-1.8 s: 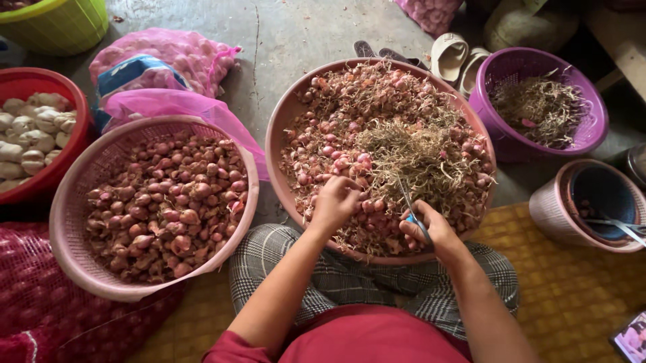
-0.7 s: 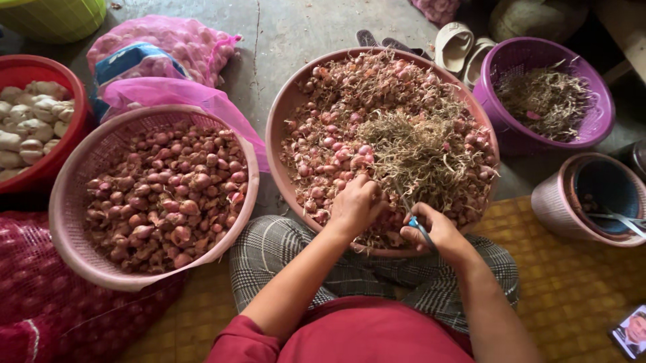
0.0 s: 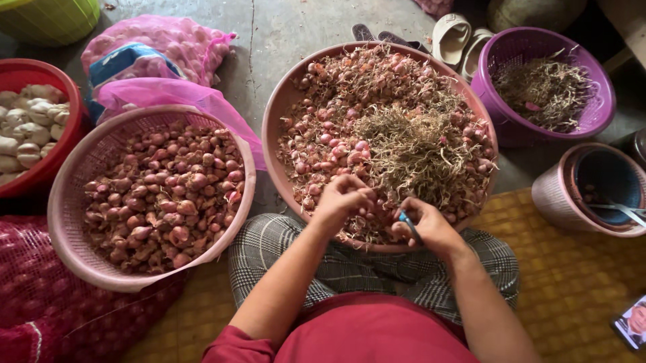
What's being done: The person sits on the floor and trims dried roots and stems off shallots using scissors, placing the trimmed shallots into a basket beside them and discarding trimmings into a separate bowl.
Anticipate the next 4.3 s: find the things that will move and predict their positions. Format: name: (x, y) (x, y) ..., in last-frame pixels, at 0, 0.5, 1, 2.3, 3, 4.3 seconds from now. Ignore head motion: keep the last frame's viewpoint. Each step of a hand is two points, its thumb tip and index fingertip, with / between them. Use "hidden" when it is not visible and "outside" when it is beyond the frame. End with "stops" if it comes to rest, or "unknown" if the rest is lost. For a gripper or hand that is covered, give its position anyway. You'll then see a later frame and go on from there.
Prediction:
blue-handled scissors: (404, 218) (409, 220) (395, 216) (395, 225) (394, 208) (387, 230)
left hand: (364, 192)/(360, 190) (373, 201)/(362, 192) (373, 204)/(366, 199) (361, 183)/(354, 178) (351, 167)/(345, 165) (365, 170)/(363, 171)
right hand: (393, 226)/(399, 219) (400, 233)/(401, 226) (384, 224)/(387, 217) (386, 238)/(390, 233) (383, 212)/(386, 213) (375, 243)/(380, 225)

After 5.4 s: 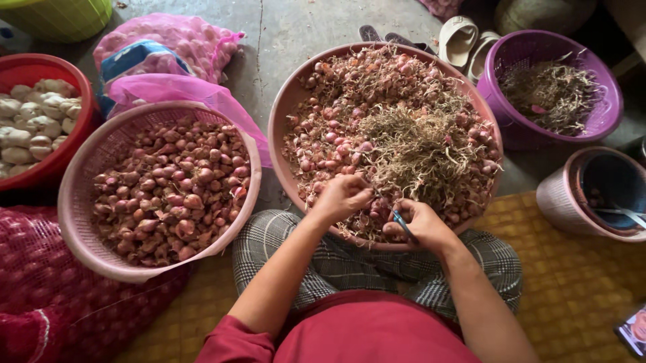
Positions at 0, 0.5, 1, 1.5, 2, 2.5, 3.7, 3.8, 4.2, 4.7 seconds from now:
blue-handled scissors: (398, 218) (417, 204) (406, 214) (388, 213) (400, 210) (388, 228) (396, 215) (391, 219) (380, 220) (379, 220)
left hand: (369, 189)/(369, 189) (323, 164)/(327, 158) (367, 166)/(361, 162) (368, 191)/(362, 189) (355, 201)/(351, 193) (351, 190)/(358, 184) (355, 177)/(348, 169) (348, 174)/(343, 168) (346, 178)/(346, 173) (360, 198)/(349, 183)
right hand: (383, 228)/(388, 217) (410, 208)/(409, 208) (391, 222)/(395, 218) (375, 219)/(379, 216) (390, 221)/(391, 217) (375, 238)/(382, 235) (384, 225)/(387, 225) (380, 227)/(382, 227) (365, 227)/(372, 221) (364, 227)/(370, 225)

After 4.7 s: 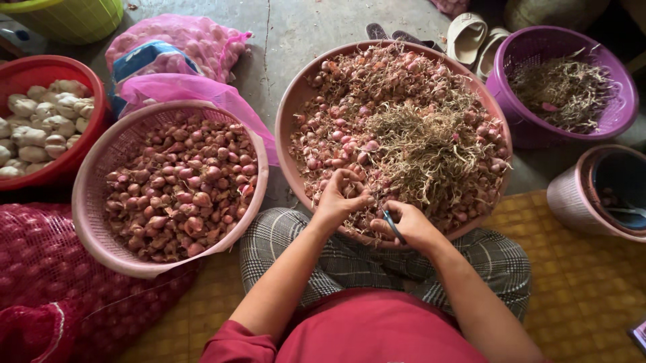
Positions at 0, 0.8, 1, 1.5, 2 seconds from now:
blue-handled scissors: (388, 218) (398, 213) (399, 214) (386, 191) (403, 181)
small shallot with dried stem: hidden hidden (354, 184) (370, 187) (380, 189)
left hand: (369, 195)/(357, 180) (356, 183)/(351, 176) (358, 186)/(353, 179) (367, 187)/(366, 187) (379, 197)/(377, 188)
right hand: (373, 224)/(378, 223) (384, 219)/(389, 217) (385, 220)/(390, 218) (369, 201)/(378, 182) (381, 188)/(388, 179)

